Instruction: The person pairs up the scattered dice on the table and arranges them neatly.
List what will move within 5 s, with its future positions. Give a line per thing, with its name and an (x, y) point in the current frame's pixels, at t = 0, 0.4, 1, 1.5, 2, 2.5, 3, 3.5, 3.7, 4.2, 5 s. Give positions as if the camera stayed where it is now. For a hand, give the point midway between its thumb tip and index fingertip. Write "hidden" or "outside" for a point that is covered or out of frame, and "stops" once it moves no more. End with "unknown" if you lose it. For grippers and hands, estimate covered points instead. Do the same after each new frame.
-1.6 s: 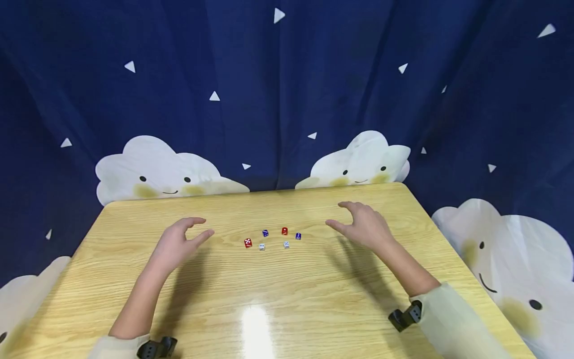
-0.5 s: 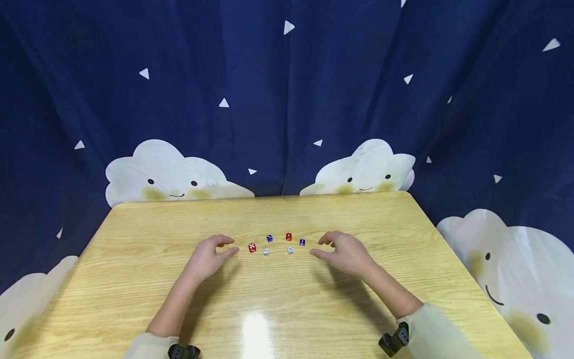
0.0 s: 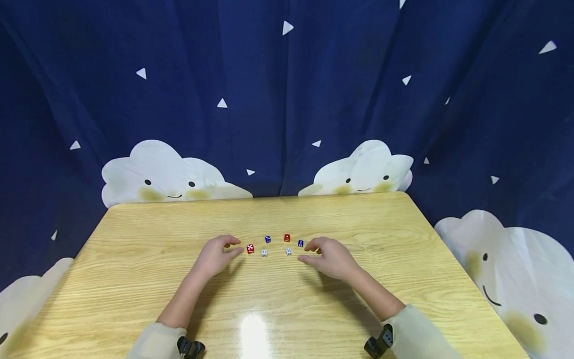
red die: (250, 248) (250, 248) (251, 248) (251, 248) (260, 254) (267, 260) (274, 266) stops
left hand: (245, 245) (249, 247) (254, 249) (255, 250) (264, 257) (271, 262) (277, 269) stops
right hand: (304, 254) (300, 257) (300, 258) (301, 258) (301, 258) (299, 260) (294, 263) (286, 266) (283, 266) stops

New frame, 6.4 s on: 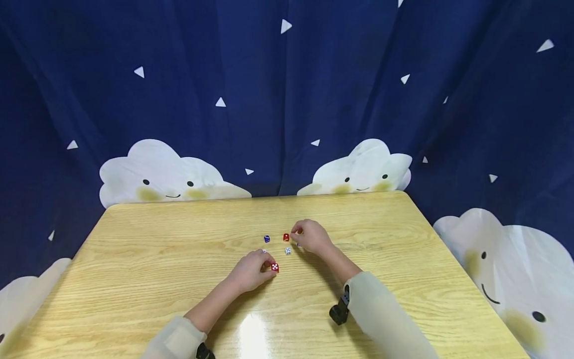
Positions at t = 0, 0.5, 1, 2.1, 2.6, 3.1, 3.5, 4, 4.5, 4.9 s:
red die: (286, 237) (286, 236) (286, 237) (291, 233) (297, 235) (301, 239) (302, 243) (301, 248) (297, 253) (293, 259)
right hand: (294, 235) (292, 237) (290, 238) (293, 235) (299, 237) (302, 242) (305, 245) (303, 250) (299, 255) (295, 261)

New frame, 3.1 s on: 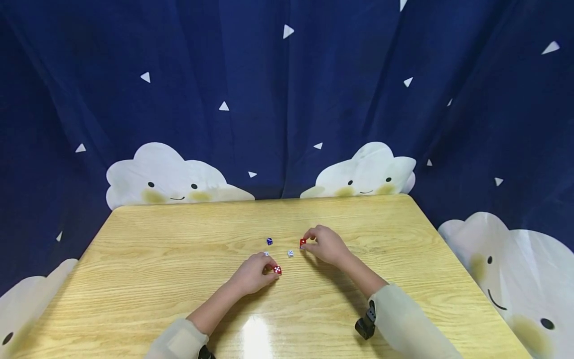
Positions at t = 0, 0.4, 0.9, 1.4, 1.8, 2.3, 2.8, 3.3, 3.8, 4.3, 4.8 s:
red die: (303, 241) (304, 246) (304, 251) (300, 256) (295, 261) (292, 266) (288, 269) stops
right hand: (305, 244) (307, 248) (305, 253) (301, 257) (297, 263) (295, 267) (291, 270) stops

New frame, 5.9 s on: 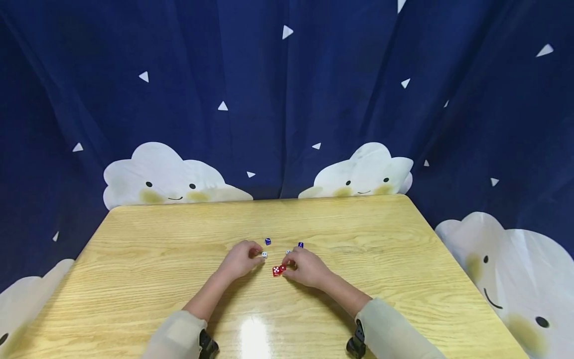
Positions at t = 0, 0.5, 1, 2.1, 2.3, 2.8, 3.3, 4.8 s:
right hand: (286, 270) (286, 270) (286, 270) (286, 270) (286, 270) (286, 270) (285, 270) (294, 254)

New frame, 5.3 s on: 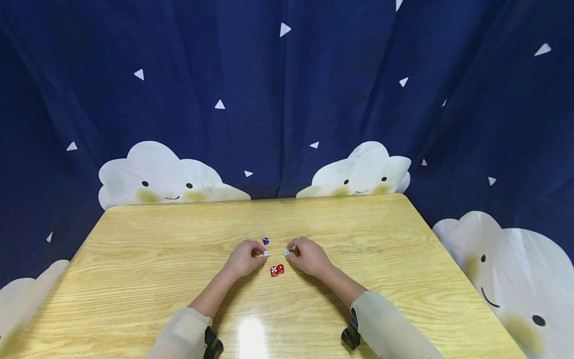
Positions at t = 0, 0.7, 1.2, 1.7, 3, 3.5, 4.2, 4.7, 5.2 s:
white die: (287, 252) (284, 252) (281, 250) (276, 250) (272, 253) stops
right hand: (289, 253) (287, 254) (282, 251) (278, 250) (276, 254) stops

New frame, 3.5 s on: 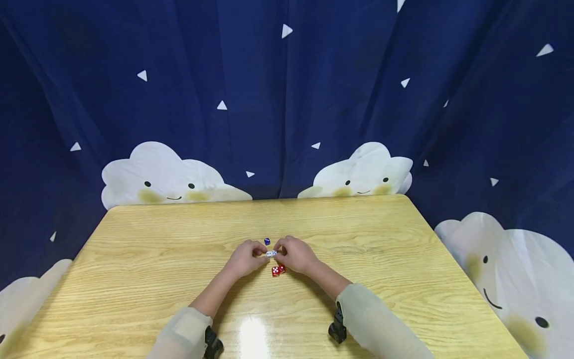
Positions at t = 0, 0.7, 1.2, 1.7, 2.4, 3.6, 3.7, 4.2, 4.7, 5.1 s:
left hand: (271, 256) (265, 243) (266, 243) (268, 243) (267, 241) (262, 239) stops
right hand: (277, 254) (276, 254) (277, 254) (277, 254) (277, 254) (277, 254) (277, 254) (287, 246) (301, 244) (305, 246)

